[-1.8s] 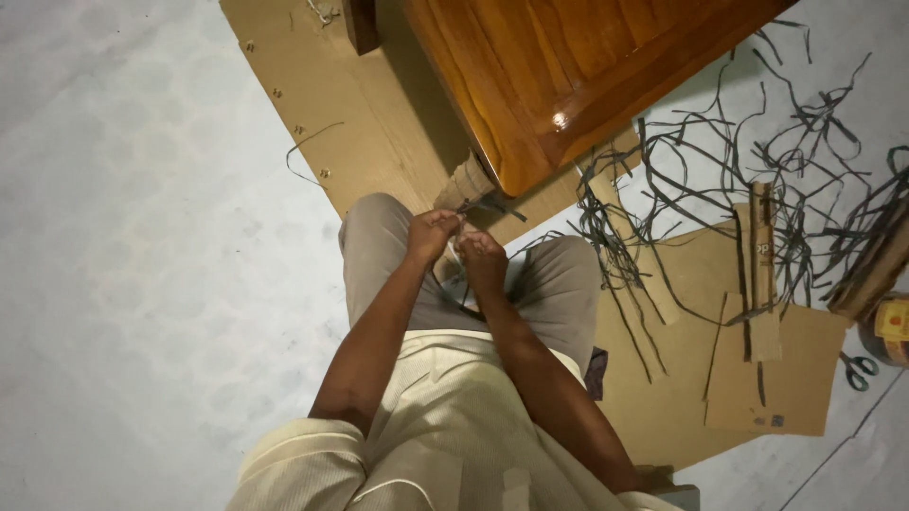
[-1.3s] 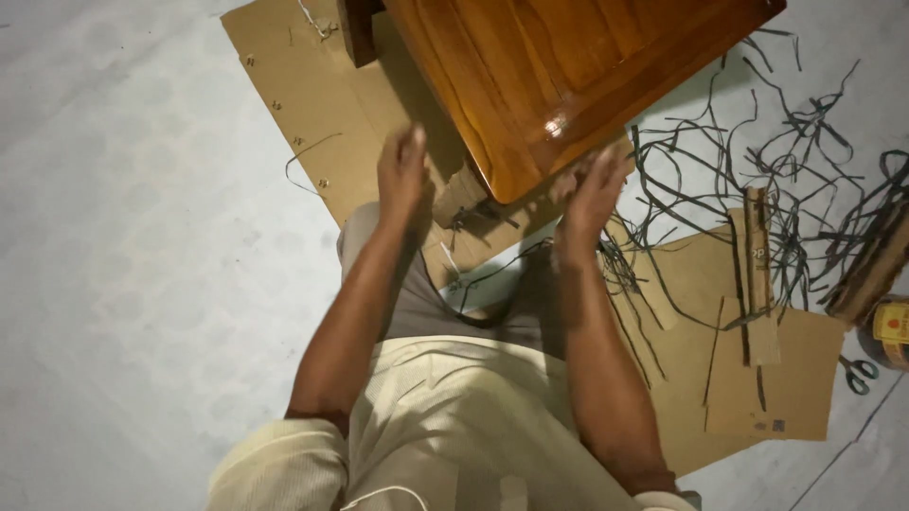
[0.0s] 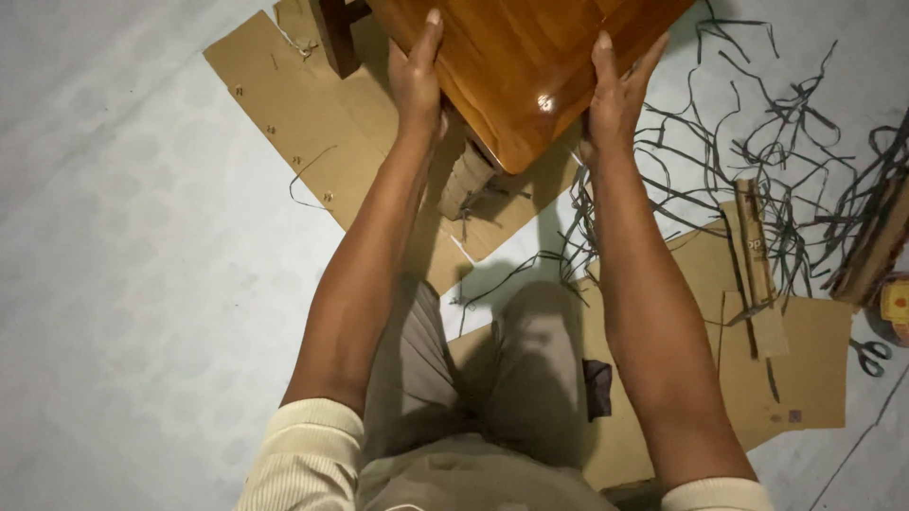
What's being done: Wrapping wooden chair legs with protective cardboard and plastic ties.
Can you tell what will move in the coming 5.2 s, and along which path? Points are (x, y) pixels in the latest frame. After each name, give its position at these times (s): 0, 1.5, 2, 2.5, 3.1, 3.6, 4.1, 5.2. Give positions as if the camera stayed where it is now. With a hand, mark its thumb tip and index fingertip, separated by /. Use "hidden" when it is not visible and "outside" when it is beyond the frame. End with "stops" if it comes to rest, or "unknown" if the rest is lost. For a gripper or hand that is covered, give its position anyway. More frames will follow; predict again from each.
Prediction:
varnished wooden chair: (511, 64) (511, 33) (552, 52) (554, 74) (643, 88) stops
left hand: (433, 23)/(428, 6) (432, 11)/outside (436, 31)/(425, 5) (449, 58)/(450, 42) (504, 237)/(482, 234) (549, 284)/(545, 282) (531, 285)/(524, 286) (518, 284)/(513, 282)
right hand: (603, 45)/(663, 31) (617, 27)/(668, 4) (644, 21)/outside (652, 6)/outside (709, 65)/(679, 64) (633, 240)/(632, 222) (618, 268)/(624, 253) (615, 217)/(614, 222)

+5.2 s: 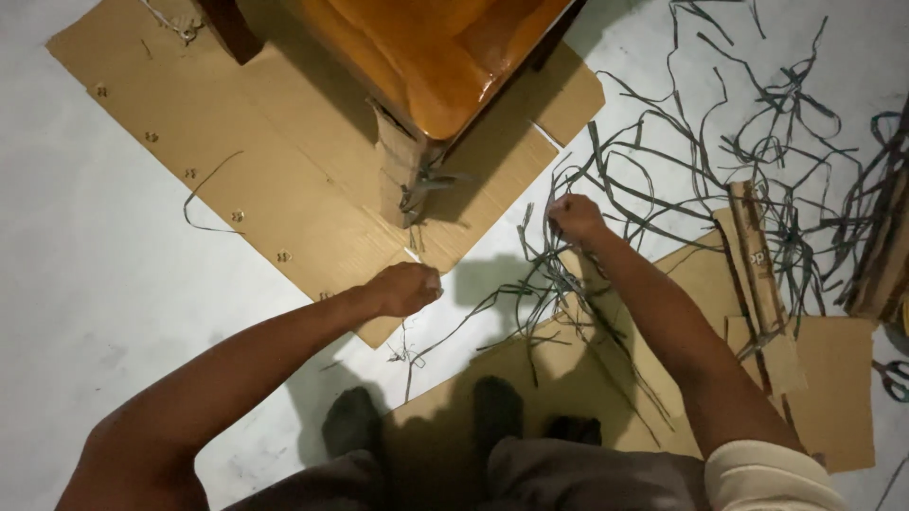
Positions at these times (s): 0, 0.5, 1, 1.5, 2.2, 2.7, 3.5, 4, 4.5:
thin tan tie: (555, 217) (582, 196) (529, 227) (523, 153) (459, 166) (443, 169) (434, 200) (428, 203) (427, 208)
left hand: (436, 294)/(435, 293) (488, 264)/(491, 255) (507, 235)/(503, 245) (391, 201)/(402, 204) (407, 157)/(422, 136) (403, 162)/(405, 168) (415, 201)/(415, 200) (407, 202)/(409, 206) (420, 200)/(424, 202)
right hand: (552, 213)/(554, 218) (591, 176)/(592, 173) (541, 225)/(539, 225) (551, 149)/(551, 155) (470, 181)/(464, 174) (459, 168)/(448, 161) (449, 215)/(443, 211) (450, 215)/(445, 211) (428, 215)/(423, 220)

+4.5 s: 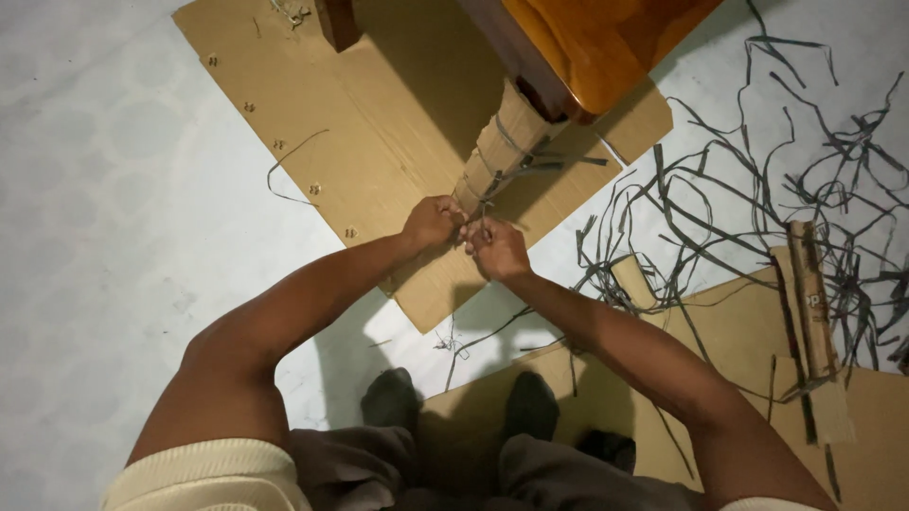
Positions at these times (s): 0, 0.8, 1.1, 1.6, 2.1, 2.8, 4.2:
left hand: (461, 218)/(465, 220) (462, 227)/(464, 228) (480, 226)/(482, 229) (476, 228)/(478, 228) (475, 227)/(476, 221) (466, 232)/(470, 225) (468, 207)/(471, 211)
right hand: (468, 235)/(462, 238) (489, 237)/(483, 229) (473, 232)/(470, 237) (467, 240)/(464, 252) (479, 219)/(479, 219) (484, 221)/(480, 217) (481, 213)/(485, 209)

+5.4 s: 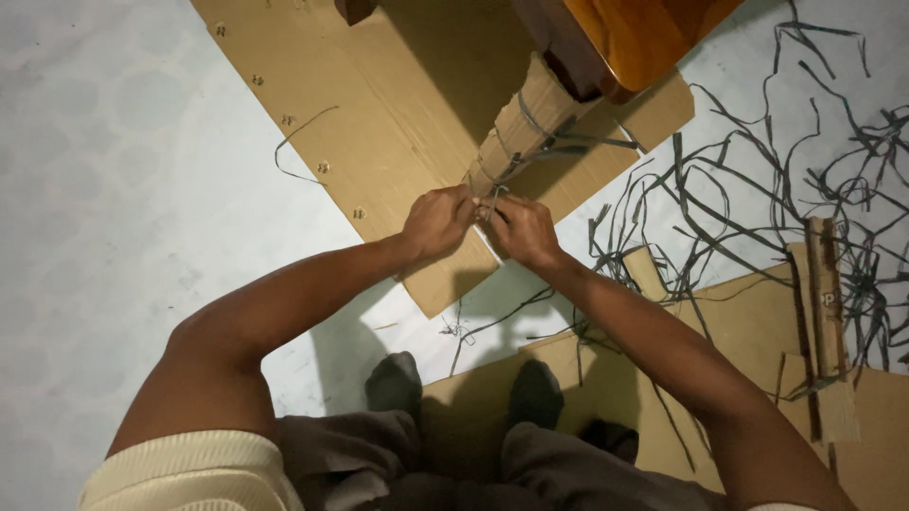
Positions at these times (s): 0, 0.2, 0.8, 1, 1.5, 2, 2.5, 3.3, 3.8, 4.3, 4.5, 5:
thin tan tie: (483, 207) (480, 203) (488, 204) (487, 203) (489, 207) (490, 207) (492, 196) (496, 197) (495, 194) (497, 196) (497, 197) (510, 195)
left hand: (469, 202)/(469, 217) (473, 191)/(472, 211) (478, 194)/(481, 197) (481, 198)/(484, 199) (482, 218)/(487, 206) (474, 209)/(467, 213) (462, 190)/(458, 188) (468, 183)/(461, 186) (457, 193)/(471, 198) (463, 200)/(469, 201) (461, 193)/(467, 201) (446, 179)/(456, 165)
right hand: (488, 212)/(484, 208) (488, 207)/(480, 205) (496, 202)/(493, 202) (492, 198)/(487, 200) (499, 212)/(483, 205) (503, 212)/(496, 212) (504, 207)/(508, 206) (508, 205)/(527, 223) (510, 203)/(512, 211) (512, 206)/(518, 218) (496, 220)/(502, 232) (523, 225)/(528, 228)

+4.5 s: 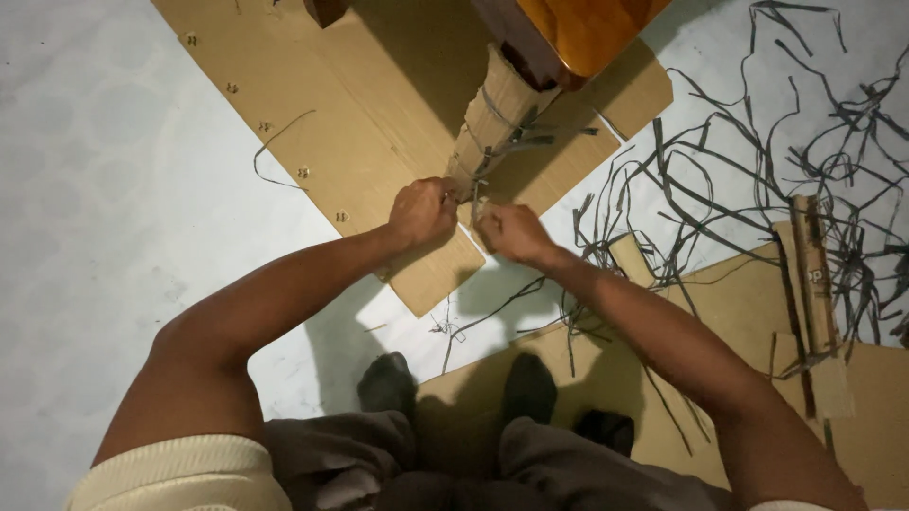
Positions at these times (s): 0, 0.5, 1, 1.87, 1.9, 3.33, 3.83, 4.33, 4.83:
varnished wooden chair: (568, 28) (568, 28) (568, 28) outside outside outside outside outside (501, 96)
large flattened cardboard sheet: (399, 102) (399, 102) (399, 102) (399, 101) (392, 100) (435, 104) (420, 103) (445, 117) (473, 195)
thin tan tie: (474, 200) (486, 197) (382, 218) stops
left hand: (448, 198)/(455, 205) (431, 185)/(441, 170) (525, 56)/outside (562, 28)/outside (546, 24)/outside unknown
right hand: (485, 222)/(492, 234) (512, 225)/(518, 228) (635, 108)/(634, 124) outside outside (756, 55)/(735, 43) outside outside (746, 103)/(719, 102)

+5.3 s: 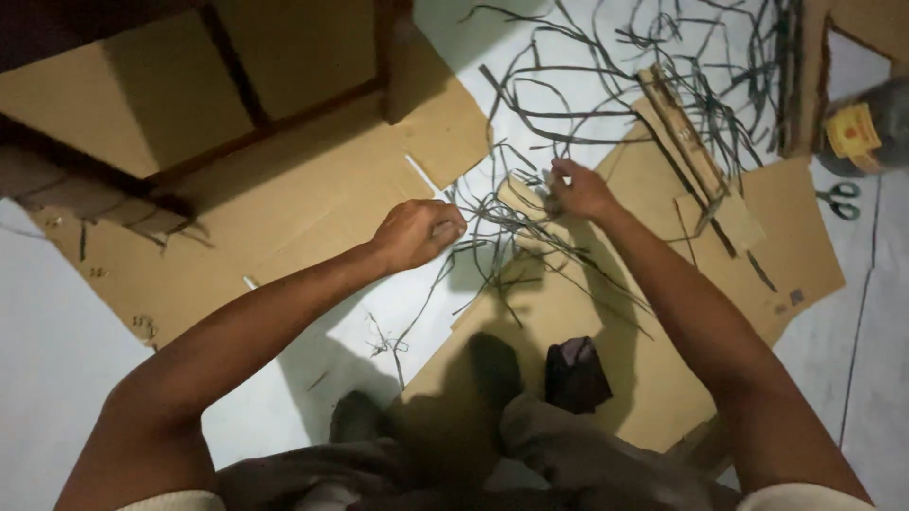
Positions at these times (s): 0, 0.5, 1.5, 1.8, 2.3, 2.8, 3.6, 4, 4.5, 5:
long folded cardboard strip: (554, 227) (548, 220) (542, 229) (537, 223) (580, 229) (554, 244) (493, 249) (401, 209) (372, 160) (293, 149)
narrow flat cardboard strip: hidden hidden hidden (519, 206) (559, 175) (563, 183) stops
dark plastic tie: hidden hidden hidden hidden hidden hidden hidden (488, 161) (438, 138) (356, 135)
left hand: (453, 230)/(457, 231) (474, 222)/(482, 182) (434, 240)/(432, 249) (434, 243)/(436, 251) (430, 245)/(431, 252) (427, 246)/(431, 250) (438, 263)/(438, 239) (326, 242)/(318, 229) (293, 321)/(297, 276) (289, 193)/(279, 149)
right hand: (550, 182)/(549, 170) (526, 197)/(522, 198) (590, 256)/(598, 237) (581, 262)/(586, 240) (589, 238)/(603, 228) (561, 276)/(571, 270) (494, 249)/(505, 249) (496, 202)/(511, 190) (490, 139)/(484, 130) (415, 122)/(406, 111)

